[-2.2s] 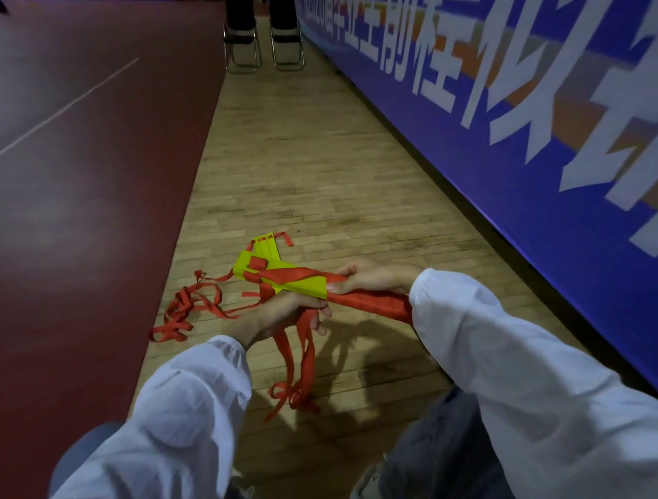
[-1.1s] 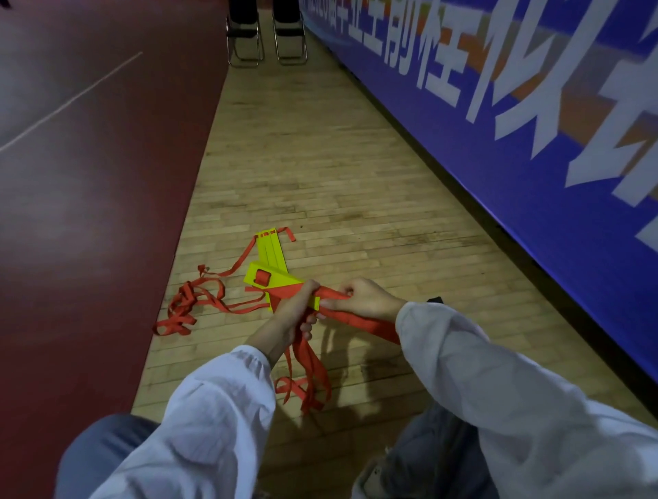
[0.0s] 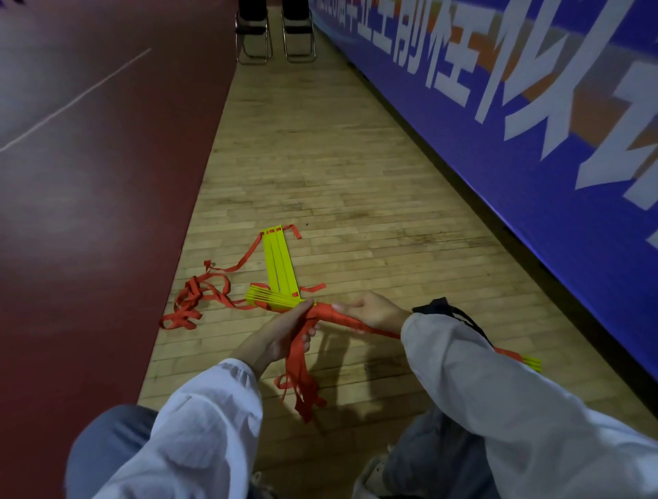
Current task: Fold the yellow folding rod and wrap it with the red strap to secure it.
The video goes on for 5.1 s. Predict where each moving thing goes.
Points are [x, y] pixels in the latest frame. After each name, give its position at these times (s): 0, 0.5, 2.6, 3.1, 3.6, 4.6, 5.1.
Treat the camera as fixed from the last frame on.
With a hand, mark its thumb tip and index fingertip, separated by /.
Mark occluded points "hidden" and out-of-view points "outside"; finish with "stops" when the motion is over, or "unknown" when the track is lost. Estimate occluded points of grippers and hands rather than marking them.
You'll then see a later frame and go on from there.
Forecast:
yellow folding rod bundle wrapped in red strap: [370, 329] [369, 337] [374, 351] [375, 350] [376, 349] [377, 353] [379, 354]
left hand: [313, 298]/[320, 327] [314, 314]/[320, 327] [309, 319]/[320, 349] [308, 320]/[316, 359] [310, 329]/[319, 346] [303, 316]/[322, 351] [312, 319]/[321, 344]
right hand: [333, 301]/[349, 325] [333, 319]/[349, 332] unknown

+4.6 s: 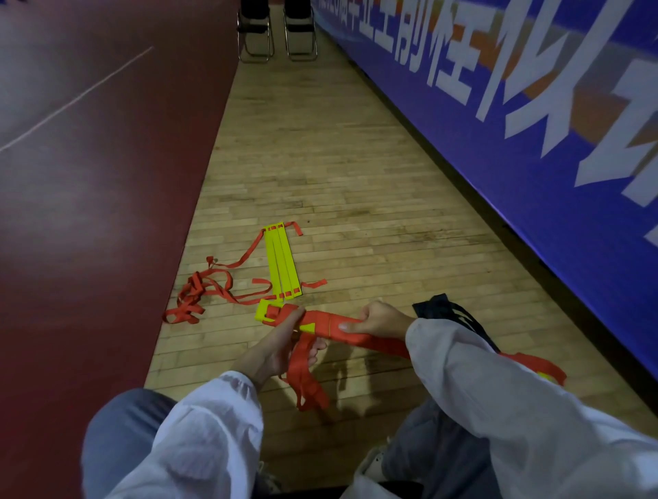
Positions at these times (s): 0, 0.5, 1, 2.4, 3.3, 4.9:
left hand: [306, 307]/[324, 341] [314, 309]/[323, 333] [311, 311]/[321, 338] [307, 309]/[322, 337] [292, 307]/[323, 338] [301, 309]/[321, 342]
right hand: [338, 326]/[367, 329] [336, 331]/[360, 335] [341, 316]/[356, 339] [342, 322]/[359, 336] [341, 337]/[362, 330] [339, 322]/[357, 342]

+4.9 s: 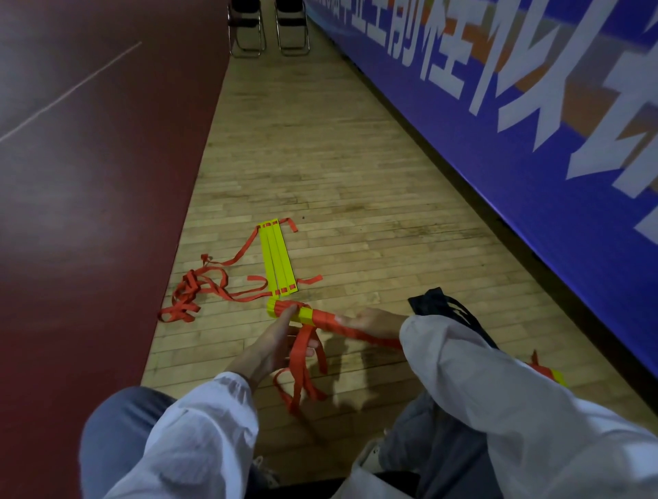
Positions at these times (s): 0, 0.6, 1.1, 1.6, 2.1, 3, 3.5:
left hand: [296, 304]/[317, 337] [307, 316]/[314, 331] [307, 317]/[315, 326] [307, 313]/[313, 333] [291, 298]/[315, 331] [298, 308]/[310, 334] [299, 314]/[310, 335]
right hand: [334, 317]/[352, 336] [336, 328]/[357, 335] [338, 321]/[357, 335] [336, 328]/[358, 328] [337, 331]/[358, 327] [337, 338]/[350, 328] [331, 329]/[332, 332]

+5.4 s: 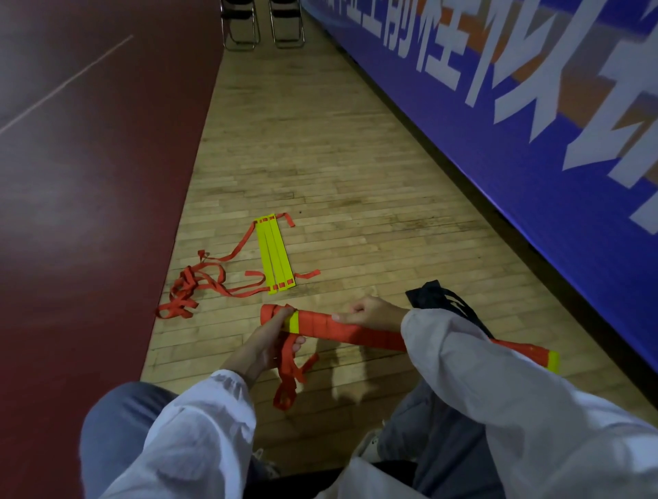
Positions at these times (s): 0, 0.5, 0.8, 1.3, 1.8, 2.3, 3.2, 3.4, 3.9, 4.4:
yellow folding rod bundle wrapped in red strap: [378, 339] [378, 337] [378, 336] [380, 336] [380, 342] [380, 337] [352, 319] [348, 324] [375, 344] [373, 340]
left hand: [296, 310]/[304, 330] [292, 309]/[301, 335] [291, 306]/[302, 335] [296, 319]/[303, 336] [290, 350]/[305, 339] [306, 340]/[292, 335] [322, 323]/[326, 324] [320, 307]/[328, 323] [316, 314]/[322, 321] [312, 323]/[320, 329]

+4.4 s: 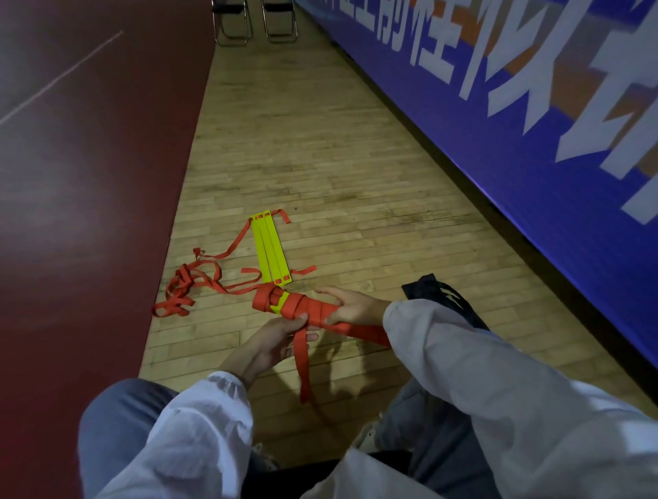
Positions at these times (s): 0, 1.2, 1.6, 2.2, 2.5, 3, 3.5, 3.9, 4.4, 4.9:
left hand: [307, 317]/[315, 323] [302, 298]/[308, 318] [305, 295]/[314, 321] [306, 310]/[307, 324] [304, 304]/[307, 318] [297, 295]/[309, 324] [303, 304]/[308, 319] [289, 319]/[305, 320] [300, 327]/[310, 327] [305, 310]/[309, 319]

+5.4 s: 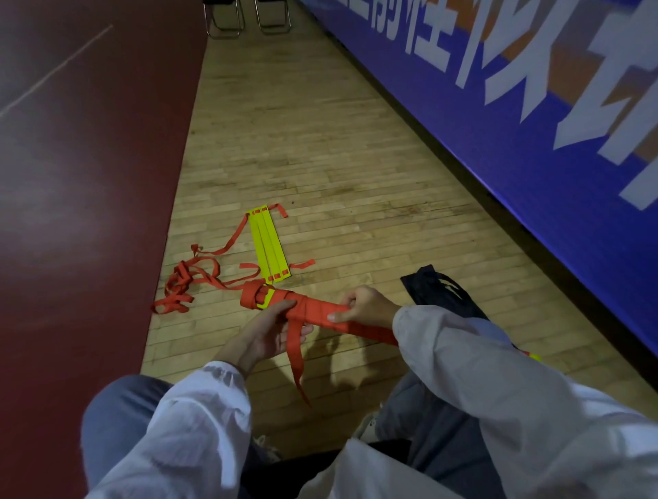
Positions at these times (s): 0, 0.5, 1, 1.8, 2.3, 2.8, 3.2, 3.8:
right hand: [326, 317]/[339, 315] [325, 328]/[338, 313] [318, 315]/[333, 328] [324, 320]/[338, 318] [328, 314]/[350, 325] [323, 319]/[342, 313] [323, 312]/[343, 312] [321, 311]/[342, 326]

